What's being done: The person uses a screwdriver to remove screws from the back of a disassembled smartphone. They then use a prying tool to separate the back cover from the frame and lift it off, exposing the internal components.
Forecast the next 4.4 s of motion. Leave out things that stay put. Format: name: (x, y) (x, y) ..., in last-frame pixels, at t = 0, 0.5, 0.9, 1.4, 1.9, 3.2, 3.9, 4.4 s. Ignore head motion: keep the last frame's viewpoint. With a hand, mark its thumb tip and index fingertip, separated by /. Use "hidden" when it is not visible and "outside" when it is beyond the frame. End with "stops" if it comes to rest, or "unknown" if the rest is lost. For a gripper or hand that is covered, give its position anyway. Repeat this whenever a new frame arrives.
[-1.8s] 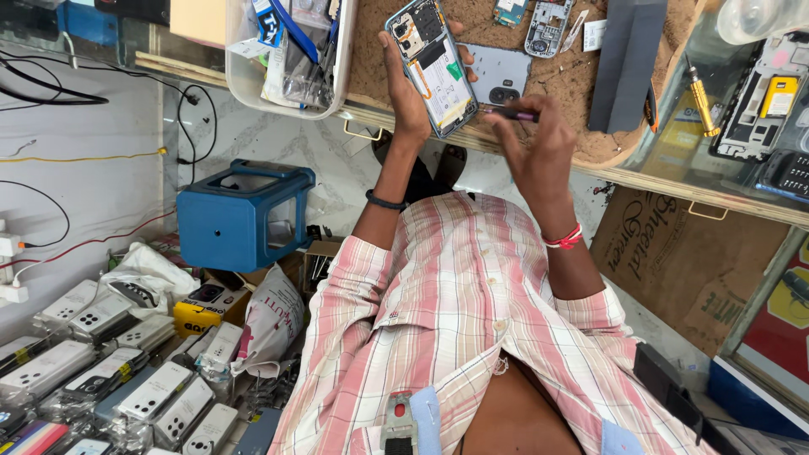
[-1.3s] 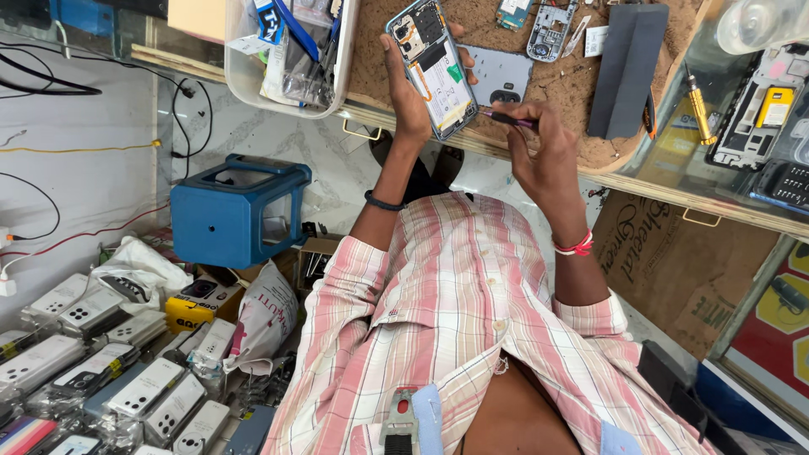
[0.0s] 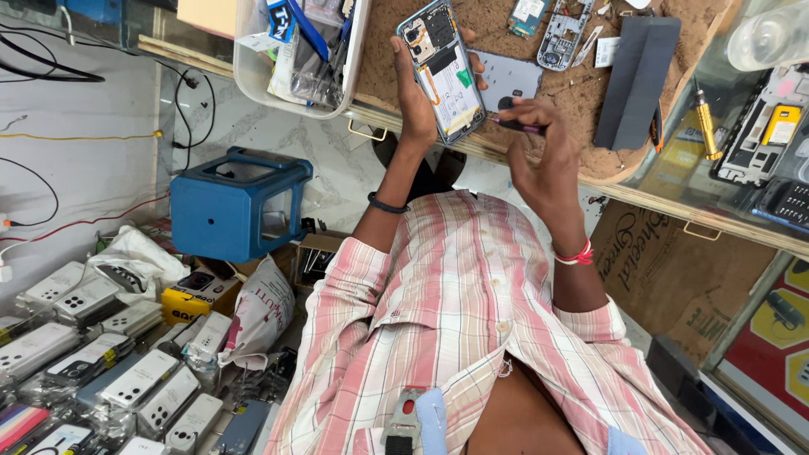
right hand: (508, 131)/(525, 117) (502, 136)/(522, 124) (518, 122)/(539, 118) (512, 123)/(529, 123) (511, 116)/(542, 104) (498, 122)/(528, 112) (507, 124)/(527, 108) (504, 118)/(534, 101)

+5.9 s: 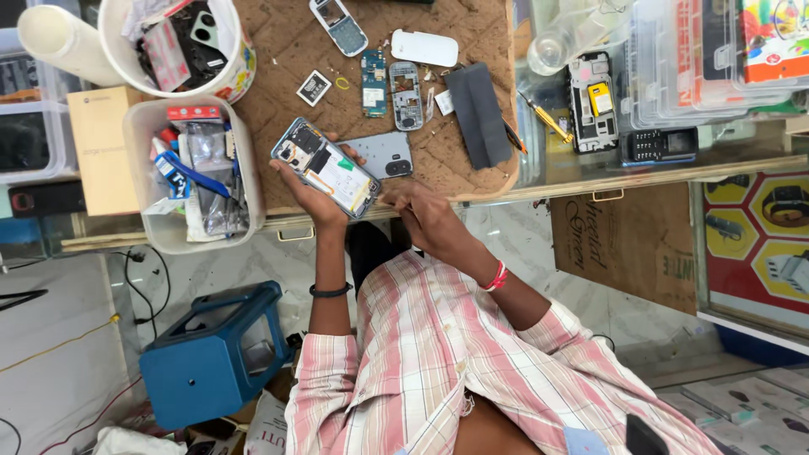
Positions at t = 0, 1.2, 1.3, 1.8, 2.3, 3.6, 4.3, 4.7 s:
opened smartphone with exposed internals: (326, 168) (345, 179) (346, 180) (346, 183) (345, 183) (341, 183) (333, 182) (327, 194)
purple and black precision screwdriver: (402, 202) (412, 215) (407, 222) (409, 227) (410, 225) (407, 220) (394, 225) (395, 228)
left hand: (268, 165)/(327, 136) (294, 170)/(343, 146) (294, 169)/(348, 147) (295, 172)/(343, 148) (292, 170)/(350, 148) (287, 174)/(343, 150) (286, 181)/(332, 154) (279, 190)/(328, 165)
right hand: (389, 206)/(403, 202) (399, 217)/(418, 208) (393, 225)/(409, 214) (395, 228)/(411, 220) (398, 227)/(413, 214) (396, 223)/(412, 212) (389, 231)/(401, 220) (389, 225)/(405, 219)

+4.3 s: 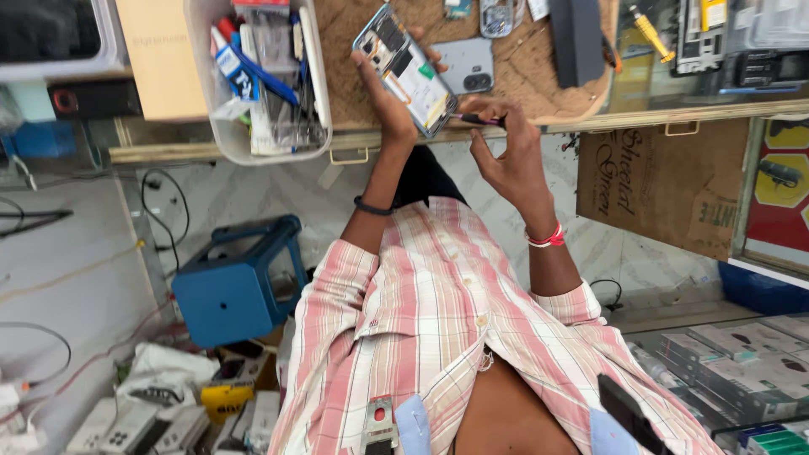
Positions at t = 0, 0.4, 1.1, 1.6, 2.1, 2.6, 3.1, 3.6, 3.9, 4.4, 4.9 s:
opened smartphone with exposed internals: (404, 71) (402, 82) (404, 78) (404, 78) (404, 75) (405, 78) (406, 77) (405, 77) (405, 75) (403, 69) (397, 47)
purple and black precision screwdriver: (480, 120) (481, 123) (471, 128) (473, 128) (474, 128) (472, 127) (475, 125) (477, 122) (471, 121) (493, 105) (533, 81)
left hand: (353, 66)/(406, 35) (350, 72)/(405, 45) (352, 67)/(414, 41) (353, 67)/(415, 41) (355, 67)/(416, 41) (354, 68)/(413, 41) (354, 66)/(414, 39) (353, 65)/(415, 39) (354, 62)/(416, 36) (349, 54)/(405, 24) (345, 22)/outside
right hand: (472, 127)/(490, 112) (473, 121)/(496, 112) (462, 131)/(484, 127) (460, 132)/(482, 122) (461, 136)/(483, 124) (459, 135)/(489, 124) (465, 127)/(491, 114) (463, 125)/(486, 113) (461, 126)/(483, 116) (487, 102)/(513, 89) (534, 85)/(546, 85)

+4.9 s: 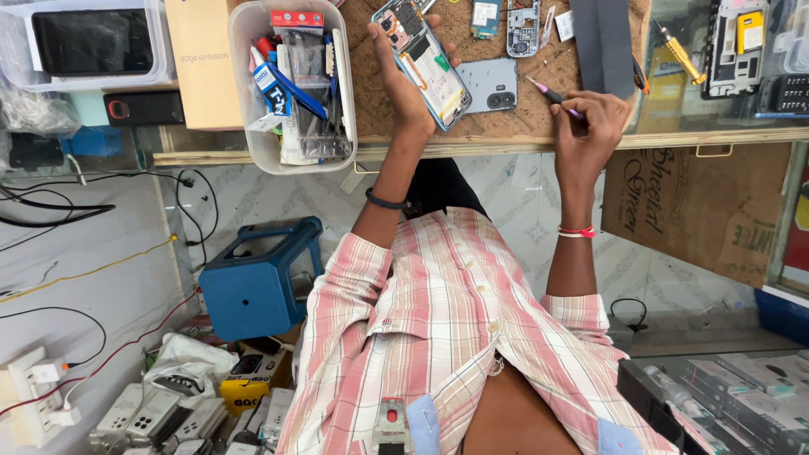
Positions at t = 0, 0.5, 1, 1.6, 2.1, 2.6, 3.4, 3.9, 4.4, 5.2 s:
opened smartphone with exposed internals: (421, 63) (440, 53) (435, 49) (435, 50) (425, 49) (432, 50) (425, 39) (425, 39) (431, 29) (430, 41)
left hand: (372, 38)/(423, 18) (395, 13)/(440, 2) (388, 9)/outside (388, 9)/outside (373, 10)/outside (384, 3)/outside (376, 2)/outside (381, 1)/outside outside outside
right hand: (556, 104)/(569, 104) (464, 108)/(467, 105) (481, 82)/(485, 83) (470, 84)/(477, 86) (464, 83)/(468, 81) (460, 96)/(470, 89) (482, 75)/(484, 76) (463, 85)/(467, 78) (486, 64)/(494, 66) (492, 66)/(499, 67)

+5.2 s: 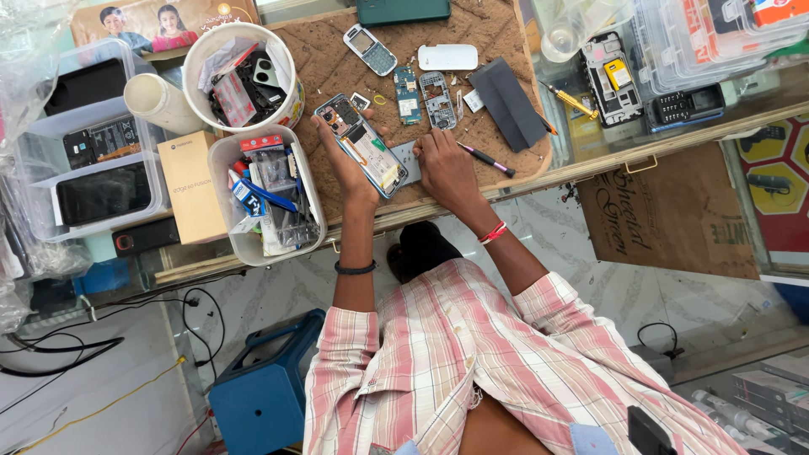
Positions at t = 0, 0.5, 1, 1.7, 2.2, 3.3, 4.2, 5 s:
opened smartphone with exposed internals: (362, 145) (360, 150) (364, 151) (372, 166) (370, 172) stops
left hand: (312, 123)/(354, 112) (311, 127)/(350, 112) (314, 132)/(353, 116) (322, 148)/(370, 131) (319, 154)/(372, 139) stops
right hand: (417, 151)/(423, 150) (429, 157)/(419, 143) (440, 166)/(432, 169) (455, 141)/(461, 134) (465, 141)/(474, 146) (467, 141)/(475, 139) (460, 147)/(479, 159) (466, 144)/(470, 140)

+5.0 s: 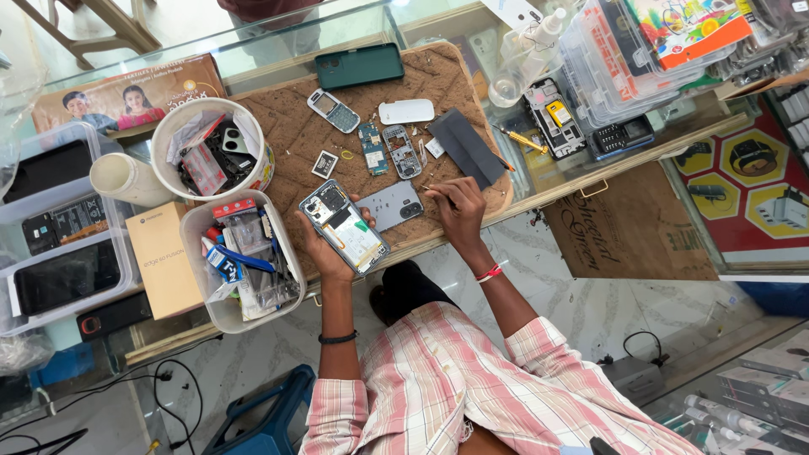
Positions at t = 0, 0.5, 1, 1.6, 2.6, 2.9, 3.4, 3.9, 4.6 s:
opened smartphone with exposed internals: (344, 227) (348, 224) (349, 222) (350, 217) (367, 210) (367, 213) (357, 214) (359, 204) (378, 198)
left hand: (292, 216)/(341, 195) (299, 211)/(344, 190) (301, 210)/(342, 188) (300, 202)/(355, 185) (317, 192)/(368, 176) (316, 194)/(367, 179) (306, 197)/(359, 180) (305, 188)/(363, 172) (324, 177)/(380, 158)
right hand: (429, 190)/(432, 186) (443, 184)/(440, 173) (452, 186)/(449, 180) (435, 183)/(440, 175) (484, 178)/(476, 192) (463, 195)/(448, 207) (433, 197)/(421, 181) (445, 207)/(425, 197) (445, 197)/(434, 192)

